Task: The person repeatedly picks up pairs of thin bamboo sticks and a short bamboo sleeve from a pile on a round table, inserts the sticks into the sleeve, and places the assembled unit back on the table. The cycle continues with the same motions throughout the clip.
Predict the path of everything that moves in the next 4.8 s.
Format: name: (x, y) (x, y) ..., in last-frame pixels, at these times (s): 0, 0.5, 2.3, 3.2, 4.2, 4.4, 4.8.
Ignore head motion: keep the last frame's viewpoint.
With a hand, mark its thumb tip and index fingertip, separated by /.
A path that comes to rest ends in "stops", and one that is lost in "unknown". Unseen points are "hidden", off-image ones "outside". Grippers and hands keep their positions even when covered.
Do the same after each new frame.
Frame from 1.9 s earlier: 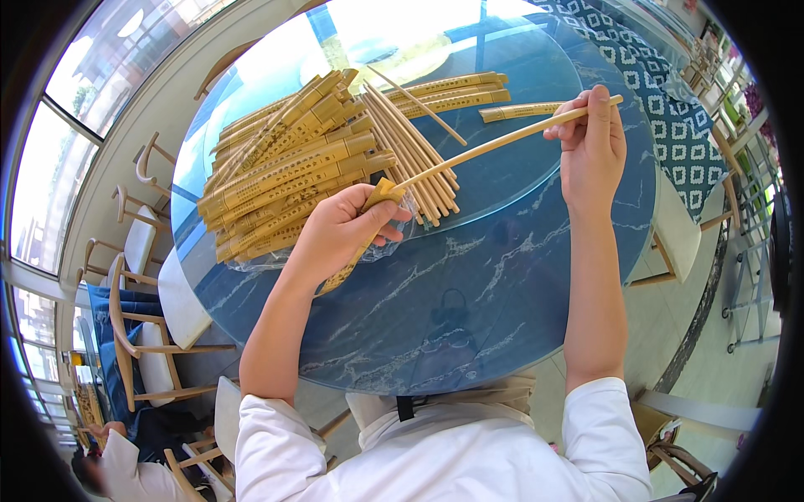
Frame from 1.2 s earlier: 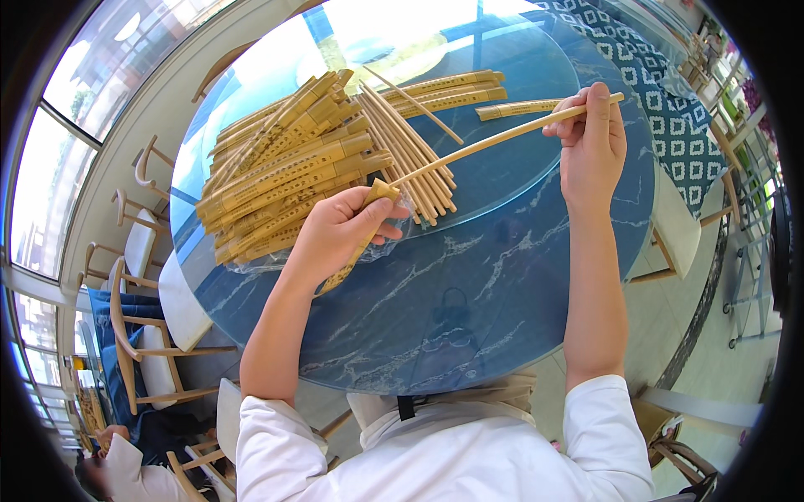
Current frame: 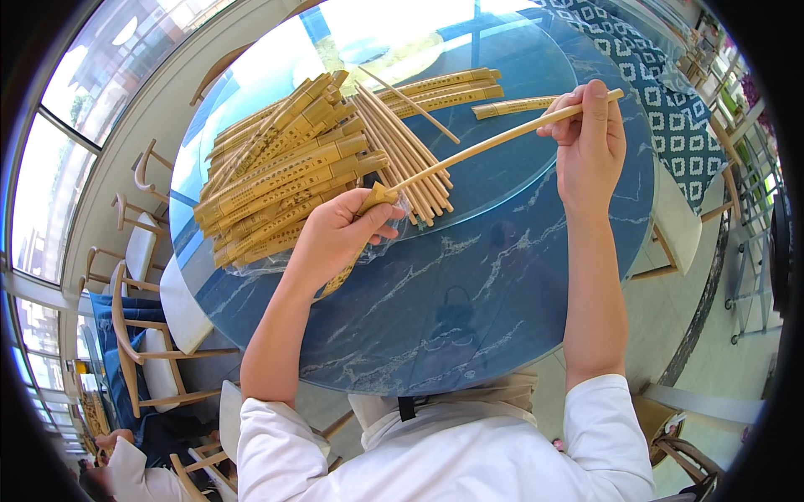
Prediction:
yellow printed chopstick sleeve: (361, 231) (368, 206) (393, 227) stops
thin bamboo chopstick: (507, 136) (507, 136) (503, 147) (503, 149) (493, 149) (491, 147) (491, 153)
left hand: (386, 207)/(394, 201) (385, 205)/(394, 204) (404, 233)/(411, 232) (405, 234)/(412, 235) (411, 239)/(414, 235) (410, 237)/(414, 228) (411, 239)/(419, 221)
right hand: (598, 88)/(569, 101) (594, 87)/(567, 102) (571, 80)/(550, 91) (568, 78)/(544, 90) (536, 86)/(520, 100) (538, 86)/(521, 100) (524, 90)/(527, 111)

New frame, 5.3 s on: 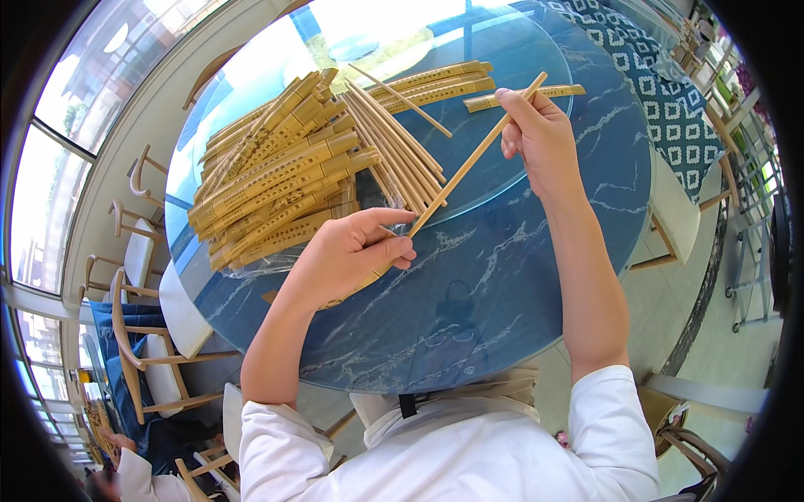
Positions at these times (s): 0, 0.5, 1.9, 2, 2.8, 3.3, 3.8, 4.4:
yellow printed chopstick sleeve: (371, 274) (357, 272) (384, 202) (383, 202) (364, 177) (362, 177) (359, 178) (366, 182)
thin bamboo chopstick: (479, 152) (470, 153) (468, 129) (468, 130) hidden hidden hidden hidden
thin bamboo chopstick: hidden hidden hidden hidden hidden (421, 98) (493, 84) (504, 110)
left hand: (402, 241)/(410, 217) (392, 242)/(405, 210) (377, 218)/(381, 217) (376, 217)/(381, 218) (354, 193)/(358, 198) (352, 192)/(354, 196) (350, 185)/(346, 206) (357, 191)/(348, 207)
right hand: (504, 89)/(507, 109) (503, 83)/(503, 108) (510, 82)/(505, 83) (519, 77)/(517, 75) (445, 142)/(445, 138) (480, 114)/(478, 111) (621, 76)/(606, 83) (609, 69)/(594, 80)

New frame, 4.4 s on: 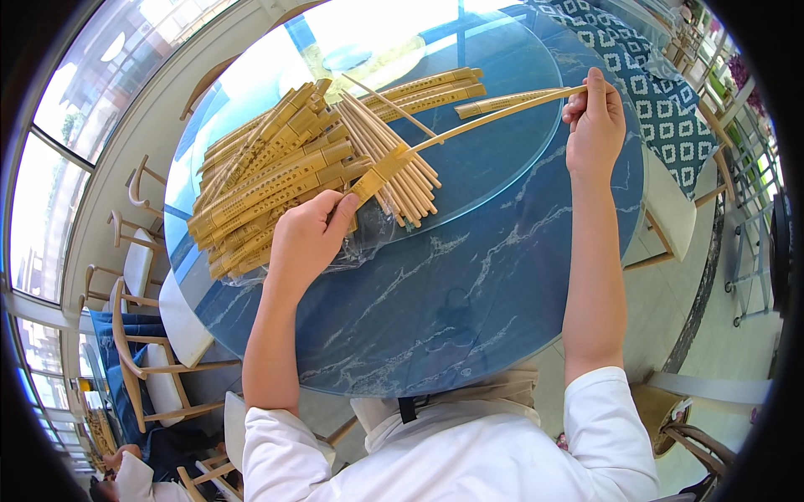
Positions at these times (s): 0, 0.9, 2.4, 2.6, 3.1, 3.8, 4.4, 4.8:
thin bamboo chopstick: (495, 115) (438, 132) hidden hidden hidden hidden hidden hidden
left hand: (352, 199)/(345, 214) (356, 202)/(350, 205) (287, 172)/(286, 152) (298, 175)/(291, 151) (306, 175)/(300, 152) (313, 177)/(306, 157) unknown
right hand: (597, 71)/(583, 82) (468, 107)/(457, 123) (394, 205)/(393, 196) (379, 228)/(376, 213) (365, 227)/(364, 202) (362, 228)/(361, 207) (364, 225)/(369, 217) (367, 225)/(369, 217)

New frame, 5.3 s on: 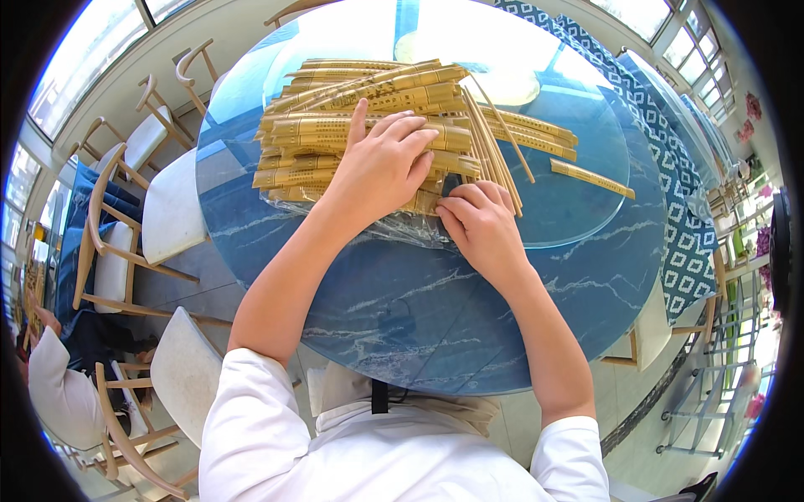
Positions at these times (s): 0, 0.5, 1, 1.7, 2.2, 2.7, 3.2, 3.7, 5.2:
yellow printed chopstick sleeve: hidden hidden (453, 197) (517, 156) (471, 195) (432, 173) (432, 176) (434, 183) (436, 184)
thin bamboo chopstick: hidden hidden hidden hidden hidden (502, 152) (513, 148) (561, 176) (570, 178)
right hand: (443, 213)/(445, 206) (442, 218)/(440, 211) (505, 197)/(510, 190) (583, 178)/(592, 173) (495, 196)/(499, 182) (518, 209)/(520, 206) (536, 190)/(539, 189) (654, 191)/(646, 184) (642, 181)/(620, 180)

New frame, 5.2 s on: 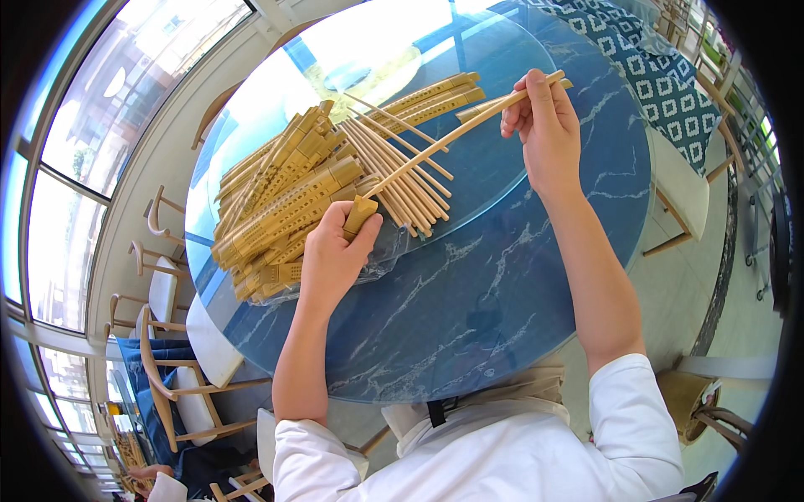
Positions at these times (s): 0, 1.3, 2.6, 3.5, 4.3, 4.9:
right hand: (535, 73)/(514, 90) (535, 71)/(517, 94) (531, 72)/(513, 95) (529, 72)/(511, 98) (526, 73)/(508, 98) (518, 77)/(505, 98)

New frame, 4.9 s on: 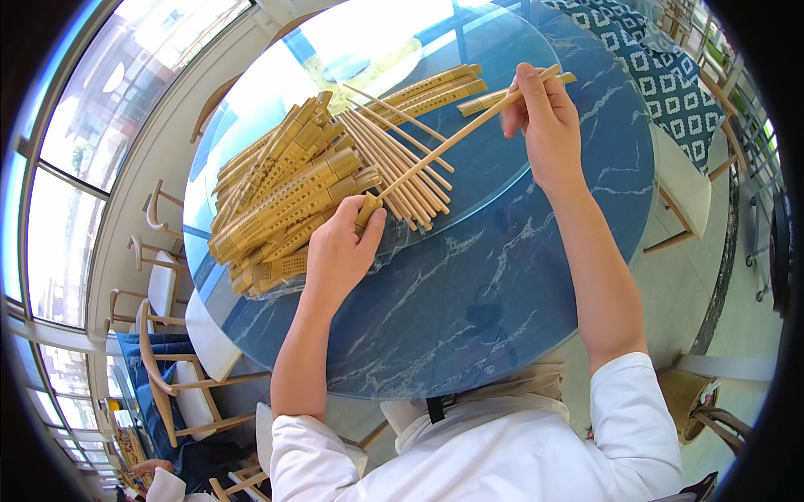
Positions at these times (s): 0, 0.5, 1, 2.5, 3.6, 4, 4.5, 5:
left hand: (381, 214)/(366, 206) (383, 216)/(367, 204) (385, 216)/(368, 207) (370, 207)/(373, 199) (382, 220)/(385, 202) (379, 215)/(376, 190) (379, 218)/(372, 187) (384, 221)/(372, 180)
right hand: (522, 68)/(508, 90) (520, 70)/(506, 91) (518, 68)/(505, 93) (535, 63)/(518, 89) (539, 62)/(527, 88) stops

